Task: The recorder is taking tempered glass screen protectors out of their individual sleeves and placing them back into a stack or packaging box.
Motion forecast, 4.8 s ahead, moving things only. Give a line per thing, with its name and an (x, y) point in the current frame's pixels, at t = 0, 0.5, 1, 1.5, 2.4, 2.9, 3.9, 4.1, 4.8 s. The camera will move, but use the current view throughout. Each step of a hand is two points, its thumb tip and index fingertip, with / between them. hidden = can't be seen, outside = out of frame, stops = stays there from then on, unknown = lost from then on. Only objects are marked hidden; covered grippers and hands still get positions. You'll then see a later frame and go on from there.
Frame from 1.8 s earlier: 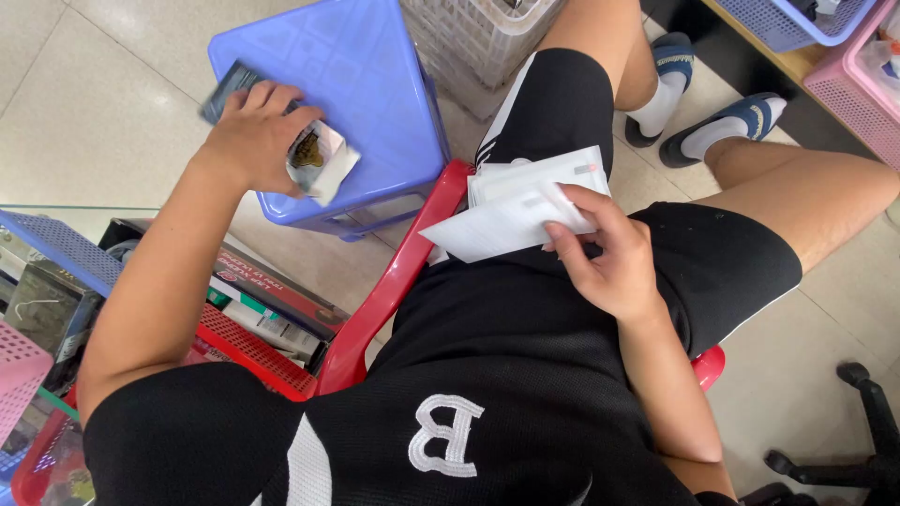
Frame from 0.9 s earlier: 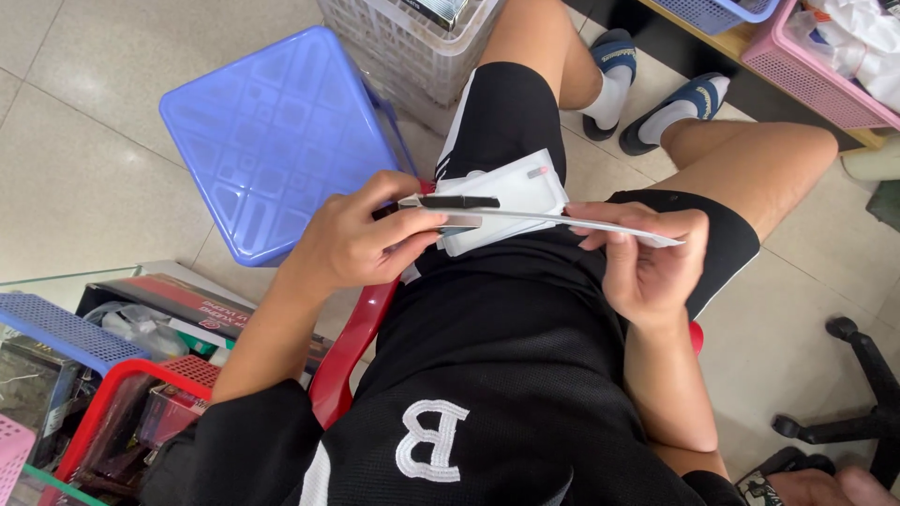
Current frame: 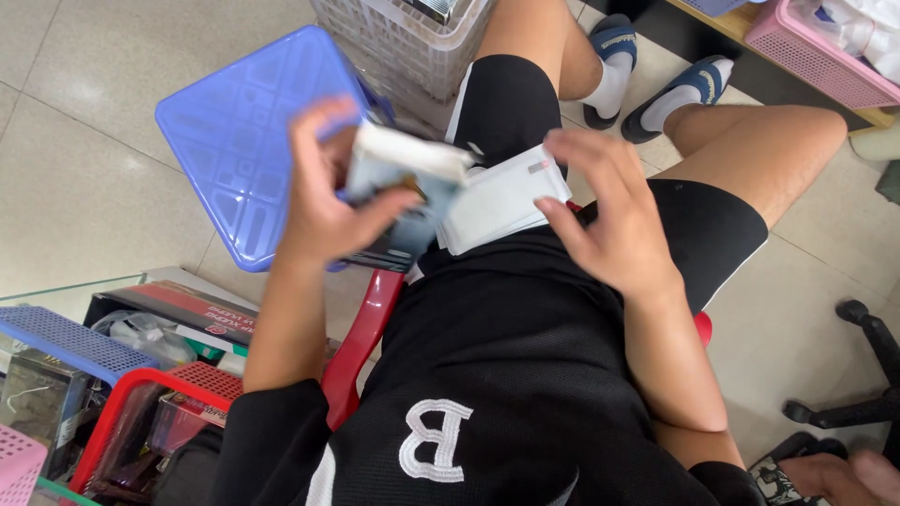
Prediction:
screen protector packaging box: (397, 197) (304, 175) stops
white protector sleeve: (506, 197) (504, 198) (510, 237) (544, 276) (544, 281) (543, 274) (551, 242) (538, 241) (471, 141)
glass screen protector with red tab: hidden hidden hidden hidden hidden hidden (581, 235) (568, 232) (515, 171)
left hand: (417, 200)/(352, 115) (315, 135)/(288, 99) (455, 231)/(486, 166) (557, 327)/(590, 281) (552, 325)/(586, 280) (546, 315)/(579, 286) (540, 210)/(605, 239) (517, 215)/(594, 193) (462, 146)/(548, 141)
right hand: (537, 202)/(553, 146) (552, 181)/(557, 168) (567, 211)/(581, 191) (602, 269)/(616, 257) (604, 286)/(607, 267) (608, 282)/(605, 265) (633, 179)/(622, 175) (630, 192)/(622, 157) (492, 318)/(460, 251)

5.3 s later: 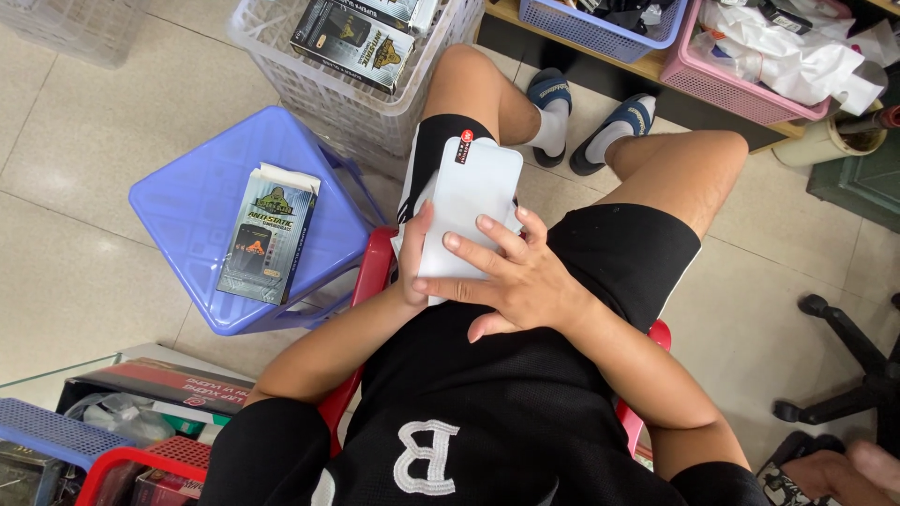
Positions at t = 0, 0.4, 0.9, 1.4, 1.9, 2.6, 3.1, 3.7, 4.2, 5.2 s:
white protector sleeve: (426, 211) (442, 215) (472, 218) (456, 226) (478, 265) (485, 247) (493, 252) (487, 254) (490, 254) (507, 245)
glass screen protector with red tab: (470, 211) (482, 224) (505, 253) (501, 248) (553, 251) (630, 245) (605, 248) (579, 244) hidden hidden
left hand: (421, 199)/(488, 191) (435, 213)/(486, 207) (476, 230)/(530, 259) (468, 242)/(519, 248) (498, 253)/(501, 241) (499, 255)/(493, 229) (501, 254)/(500, 228) (502, 255)/(501, 238) (507, 258)/(508, 245) (482, 228)/(500, 225)
right hand: (464, 343)/(433, 281) (491, 318)/(452, 244) (554, 234)/(505, 162) (513, 216)/(507, 180) (594, 238)/(601, 223) (714, 248)/(757, 250) (684, 249)/(724, 256) (630, 236)/(676, 225) (526, 271)/(528, 251) (529, 253)/(547, 214)

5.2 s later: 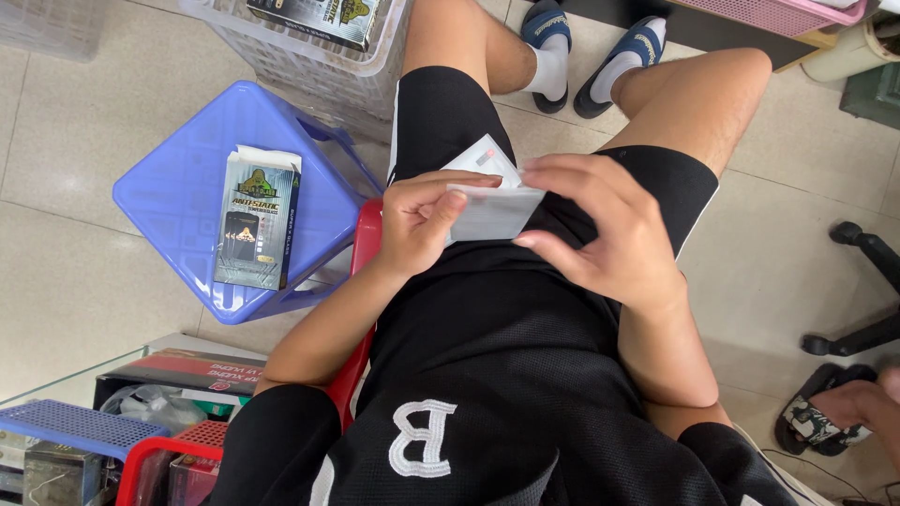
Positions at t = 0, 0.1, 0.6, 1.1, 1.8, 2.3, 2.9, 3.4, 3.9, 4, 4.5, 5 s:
screen protector packaging box: (257, 218) (257, 218) (257, 218) (317, 164) (381, 193) (398, 198) (419, 218) (348, 156) (283, 190) (285, 185) (274, 201) (274, 201)
white protector sleeve: (492, 214) (494, 211) (491, 188) (487, 178) (492, 204) (504, 183) (477, 211) hidden hidden hidden hidden hidden
white protector sleeve: (475, 160) (475, 160) (475, 160) (475, 160) (475, 160) (475, 160) (475, 160) (475, 160) (475, 160) (475, 160) (475, 160) (470, 202)
left hand: (465, 196)/(487, 190) (470, 197)/(490, 188) (306, 174)/(223, 112) (345, 202)/(291, 120) (403, 230)/(383, 140) (421, 236)/(413, 141) (446, 253)/(429, 158) (387, 195)/(318, 101) (317, 197)/(245, 124) (322, 194)/(252, 124) (352, 166)/(319, 130) (481, 202)/(455, 177)
right hand: (514, 222)/(529, 177) (505, 231)/(514, 191) (532, 189)/(554, 175) (530, 184)/(539, 168) (537, 218)/(561, 203) (546, 193)/(569, 156) (507, 254)/(539, 161) (605, 381)/(563, 271) (710, 294)/(646, 231) (630, 290)/(602, 258) (702, 295)/(675, 273) unknown

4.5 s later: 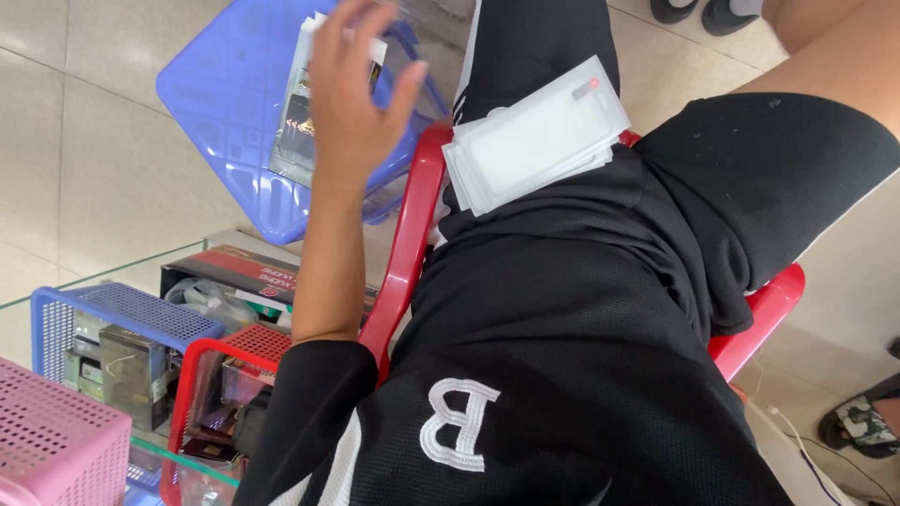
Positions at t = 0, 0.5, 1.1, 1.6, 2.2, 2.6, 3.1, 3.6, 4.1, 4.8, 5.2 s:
white protector sleeve: (541, 131) (550, 138) (532, 135) (560, 115) (602, 153) (594, 152) (616, 198) (609, 190) (621, 198) (632, 263) (595, 200)
glass screen protector with red tab: hidden hidden hidden hidden hidden hidden hidden hidden hidden (747, 223) outside
left hand: (419, 70)/(386, 17) (559, 134)/(535, 99) (534, 107)/(526, 95) (548, 142)/(557, 101) (576, 224)/(651, 171) (568, 219)/(610, 178) (567, 241)/(637, 203) (589, 233)/(643, 206) (591, 231)/(643, 215) (623, 300)/(686, 265) (582, 232)/(650, 224)

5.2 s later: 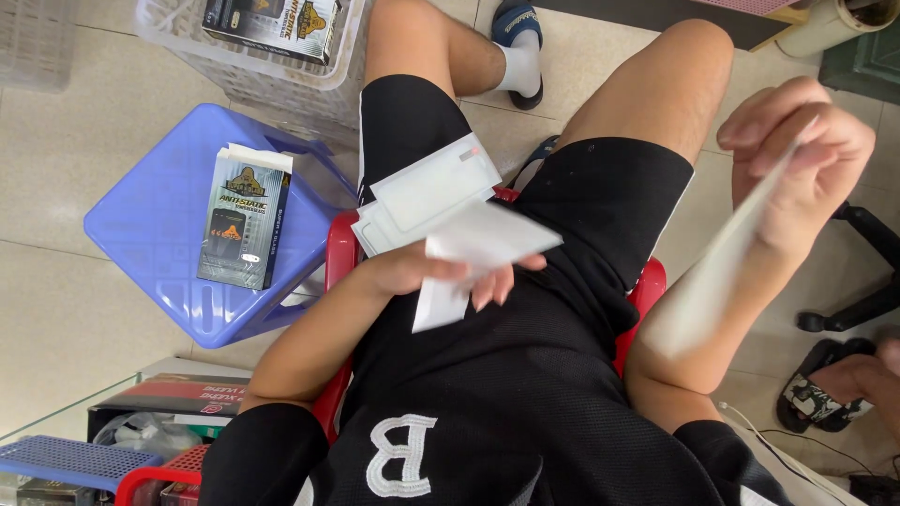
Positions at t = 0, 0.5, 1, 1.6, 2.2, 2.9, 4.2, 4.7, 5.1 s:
white protector sleeve: (478, 253) (468, 256) (382, 251) (432, 262) (436, 236) (457, 219) (461, 219) (459, 215) (458, 229)
glass screen protector with red tab: (724, 253) (505, 234) (427, 181) (457, 194) (481, 209) (610, 170) (551, 192) (486, 196) hidden
left hand: (470, 281)/(534, 262) (453, 216)/(532, 211) (369, 162)/(456, 141) (410, 174)/(469, 166) (444, 188)/(507, 214) (469, 211)/(469, 189) (482, 222)/(472, 205) (477, 216)/(470, 196) (451, 227)/(444, 195)
right hand: (774, 166)/(731, 165) (506, 203)/(526, 168) (433, 356)/(393, 290) (472, 299)/(436, 210) (546, 156)/(513, 119) (657, 157)/(692, 143) (598, 187)/(653, 173) (497, 230)/(492, 198) (505, 213)/(504, 203)

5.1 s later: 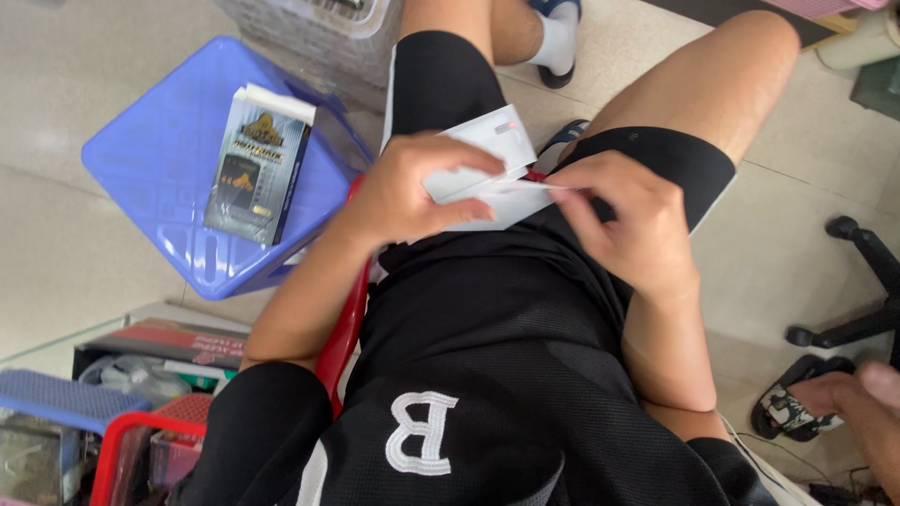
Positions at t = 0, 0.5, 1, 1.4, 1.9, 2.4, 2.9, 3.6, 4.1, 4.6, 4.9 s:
screen protector packaging box: (260, 166) (279, 153) (433, 159) (458, 164) (452, 170) (462, 166) (475, 182) (301, 128) (276, 154) stops
white protector sleeve: (495, 205) (517, 187) (564, 172) (563, 194) (565, 180) (563, 195) (537, 170) hidden hidden hidden hidden
screen protector in white sleeve: (478, 143) (478, 143) (478, 143) (478, 143) (478, 143) (478, 143) (479, 148) (481, 153) (487, 142) (503, 158) (487, 218)
left hand: (487, 202)/(483, 167) (317, 174)/(261, 101) (433, 191)/(449, 110) (452, 196)/(459, 122) (464, 206)/(471, 127) (469, 206)/(467, 117) (479, 216)/(487, 127) (333, 150)/(272, 50) (378, 110)/(374, 81) (450, 139)/(447, 140) (468, 186)/(523, 146)
right hand: (548, 195)/(551, 184) (582, 160)/(584, 124) (653, 185)/(697, 174) (649, 225)/(680, 242) (657, 194)/(694, 199) (632, 234)/(667, 251) (593, 201)/(624, 166) (514, 155)/(531, 117) (544, 128)/(539, 128) (553, 129)/(549, 127) (547, 153)/(565, 141)

